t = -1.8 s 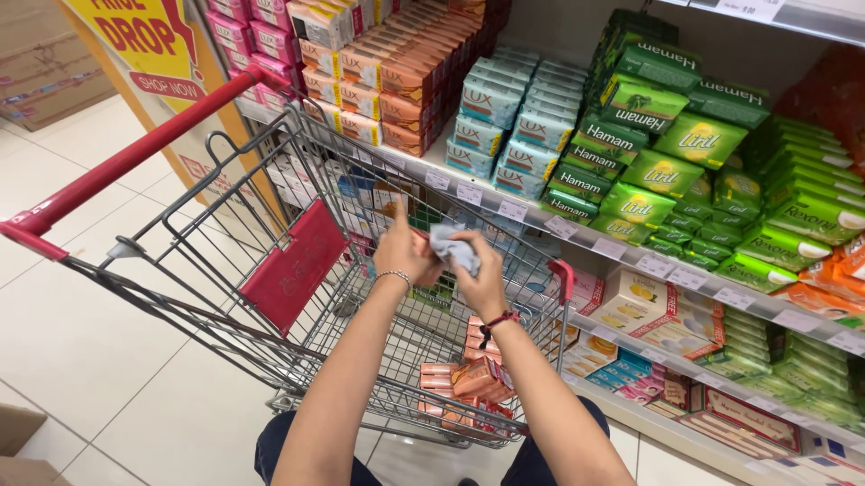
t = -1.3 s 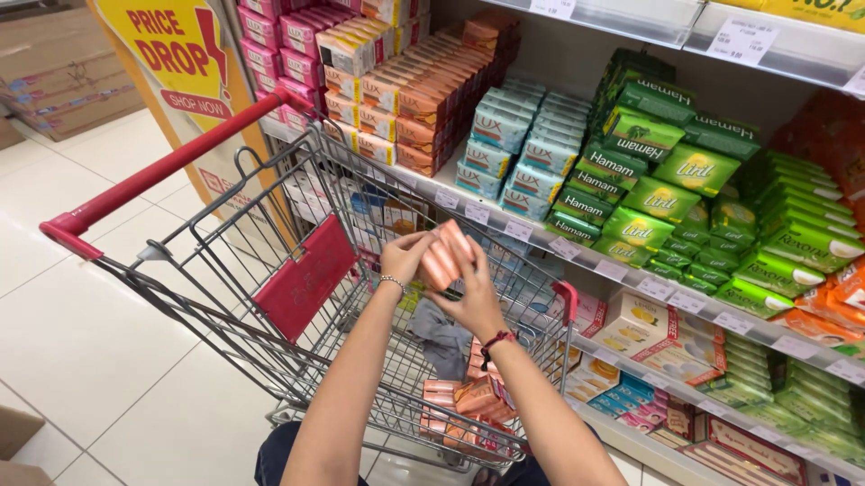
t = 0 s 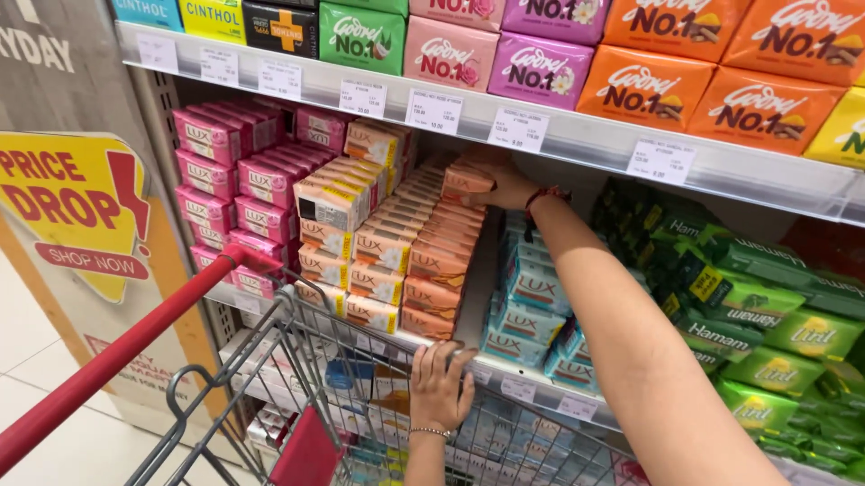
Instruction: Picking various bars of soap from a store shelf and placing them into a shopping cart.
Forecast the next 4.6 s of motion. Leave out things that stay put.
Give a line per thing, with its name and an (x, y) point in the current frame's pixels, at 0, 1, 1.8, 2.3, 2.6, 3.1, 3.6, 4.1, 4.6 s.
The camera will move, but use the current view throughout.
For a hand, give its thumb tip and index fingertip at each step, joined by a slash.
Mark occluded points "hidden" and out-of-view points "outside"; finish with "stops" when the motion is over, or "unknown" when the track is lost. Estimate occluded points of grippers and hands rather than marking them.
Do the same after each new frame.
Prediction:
grey cleaning cloth: outside outside outside outside outside outside outside outside (585, 462)
orange Lux soap multipack: (468, 182) (478, 171) (511, 177) hidden hidden hidden hidden hidden hidden
left hand: (471, 374)/(471, 350) (471, 373)/(472, 351) outside outside outside outside outside outside (513, 457)/(508, 425)
right hand: (463, 204)/(456, 162) (472, 185)/(482, 147) (499, 485)/(489, 470) outside outside outside outside outside (575, 475)/(580, 431)

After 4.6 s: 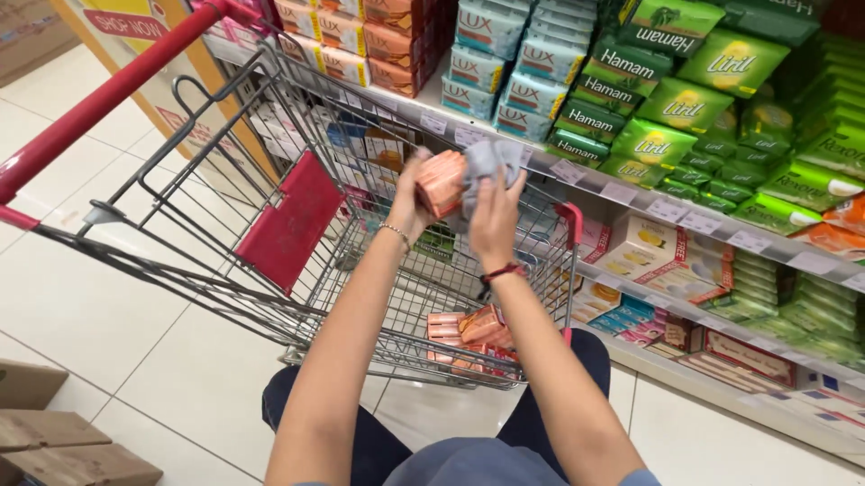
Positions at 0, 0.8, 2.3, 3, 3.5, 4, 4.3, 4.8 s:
grey cleaning cloth: (489, 169) (478, 231) (491, 212) (500, 200) (473, 215) (473, 213) (447, 210) (468, 216)
orange Lux soap multipack: (442, 184) (453, 206) (460, 201) (475, 206) (450, 192) (443, 192) (407, 170) (440, 191)
left hand: (439, 167)/(450, 158) (444, 193)/(440, 168) (451, 175)/(429, 167) (475, 185)/(476, 171) (476, 177)/(437, 187) (432, 154)/(436, 178) (384, 156)/(383, 168) (438, 173)/(435, 170)
right hand: (486, 182)/(499, 156) (497, 198)/(478, 185) (508, 182)/(481, 176) (512, 185)/(503, 169) (483, 188)/(471, 191) (485, 185)/(473, 174) (436, 212)/(466, 161) (477, 187)/(490, 161)

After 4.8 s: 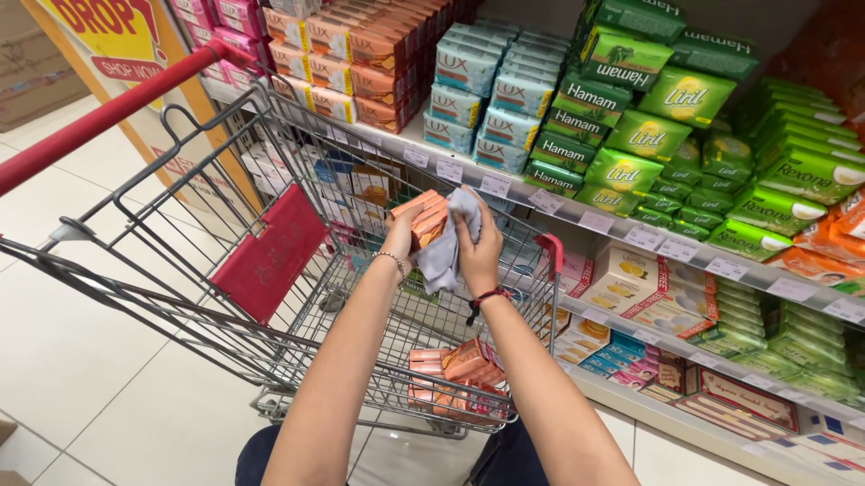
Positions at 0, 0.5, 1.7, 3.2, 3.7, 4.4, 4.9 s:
grey cleaning cloth: (449, 243) (445, 323) (445, 323) (445, 323) (445, 323) (457, 340) (491, 311)
orange Lux soap multipack: (422, 219) (407, 209) (427, 8) outside outside hidden hidden
left hand: (420, 202)/(418, 200) (383, 199)/(378, 204) (410, 150)/(381, 104) (390, 144)/(377, 101) (415, 272)/(406, 256) (435, 375)/(432, 354) (475, 387)/(465, 365)
right hand: (455, 214)/(468, 189) (458, 222)/(450, 219) (412, 40)/outside outside (441, 261)/(428, 244) (460, 329)/(446, 323) (499, 304)/(488, 294)

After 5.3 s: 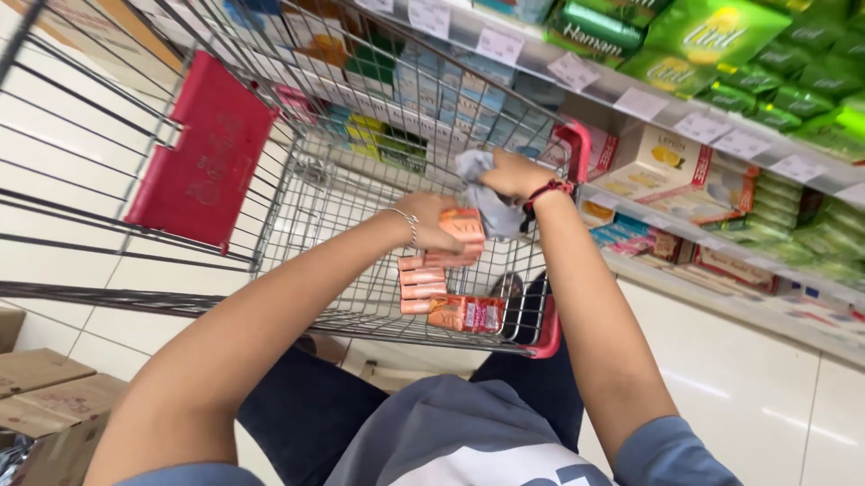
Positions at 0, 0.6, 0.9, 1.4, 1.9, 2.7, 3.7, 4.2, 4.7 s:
grey cleaning cloth: (489, 193) (408, 91) (463, 121) (468, 76) (476, 76) (492, 94) (381, 100) (439, 81) (448, 87)
orange Lux soap multipack: (457, 236) (391, 120) (419, 101) (392, 62) (413, 139) (424, 108) (341, 143) (361, 151) (359, 188)
left hand: (458, 253)/(456, 209) (410, 123)/(397, 88) (442, 122)/(417, 66) (398, 50)/(373, 61) (419, 122)/(391, 68) (414, 106)/(387, 76) (395, 144)/(342, 110) (402, 155)/(348, 104) (371, 178)/(357, 126)
right hand: (485, 181)/(497, 166) (422, 99)/(429, 66) (490, 98)/(483, 77) (434, 108)/(480, 51) (454, 95)/(471, 66) (446, 120)/(461, 78) (379, 134)/(396, 78) (444, 104)/(454, 65) (446, 113)/(451, 78)

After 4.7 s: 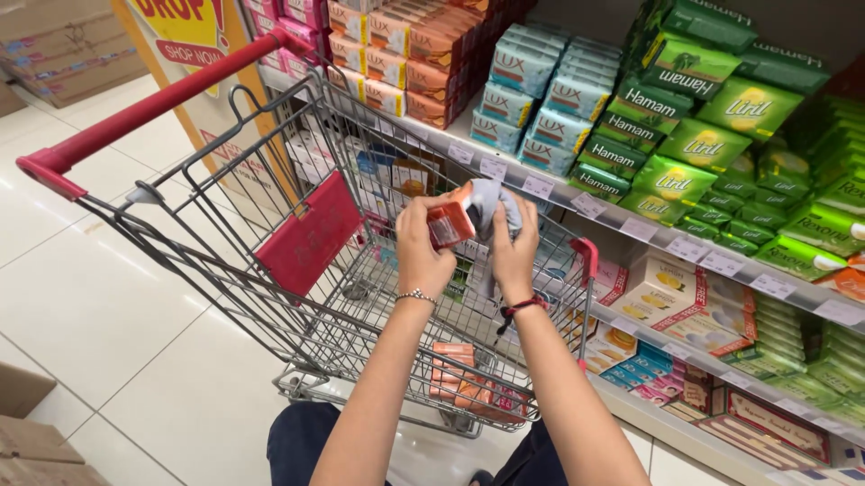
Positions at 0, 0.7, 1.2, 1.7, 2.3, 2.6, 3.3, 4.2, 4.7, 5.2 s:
grey cleaning cloth: (492, 209) (453, 220) (428, 236) (442, 317) (442, 317) (442, 317) (442, 317) (448, 343) stops
orange Lux soap multipack: (451, 219) (431, 216) (418, 210) (422, 223) (445, 100) outside outside hidden hidden hidden
left hand: (440, 244)/(441, 206) (426, 226)/(422, 230) (387, 214)/(431, 206) (388, 212)/(407, 206) (413, 104)/(423, 103) (421, 24)/(422, 5) (412, 49)/(413, 45) (434, 321)/(431, 311) (432, 324)/(431, 313) (426, 325)/(425, 313)
right hand: (495, 209)/(500, 191) (450, 234)/(463, 201) (424, 258)/(437, 219) (465, 232)/(486, 197) (453, 165)/(453, 133) (446, 45)/(449, 7) (445, 29)/outside (468, 391)/(464, 339) (476, 423)/(451, 370) (483, 423)/(452, 356)

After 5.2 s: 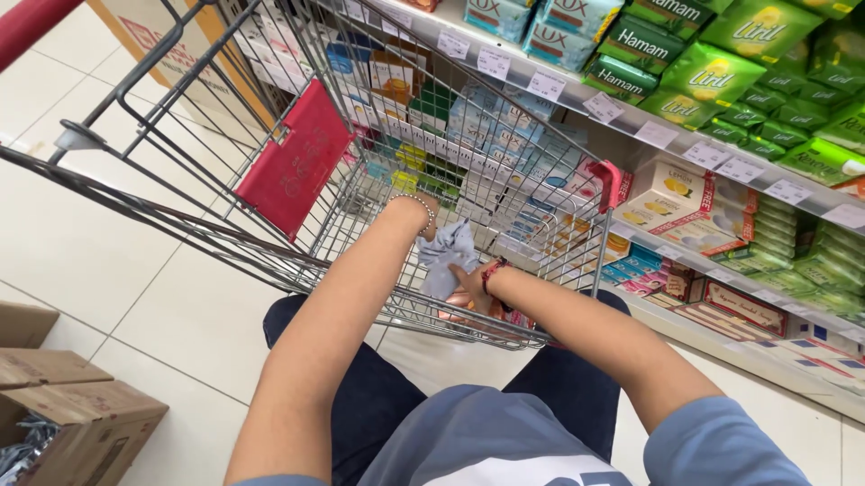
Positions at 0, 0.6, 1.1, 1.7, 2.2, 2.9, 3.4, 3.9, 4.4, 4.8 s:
grey cleaning cloth: (449, 257) (446, 253) (477, 241) (482, 143) (490, 142) (451, 128) (446, 138) (422, 181) (468, 204) (480, 221)
orange Lux soap multipack: (497, 311) (493, 295) (512, 152) (485, 137) (492, 102) (475, 173) (445, 192) (442, 206) (440, 163) (492, 137)
left hand: (421, 238)/(419, 225) (421, 239)/(419, 227) (498, 197)/(486, 111) (484, 144)/(475, 84) (488, 134)/(435, 73) (420, 157)/(426, 139) (407, 182)/(409, 162) (417, 199)/(414, 189) (440, 193)/(386, 151) (478, 174)/(436, 112)
right hand: (483, 328)/(450, 265) (472, 293)/(480, 270) (528, 139)/(499, 130) (479, 111)/(484, 97) (497, 125)/(508, 90) (469, 135)/(462, 106) (481, 136)/(464, 108) (443, 157)/(416, 135) (501, 155)/(491, 153) (501, 111)/(499, 82)

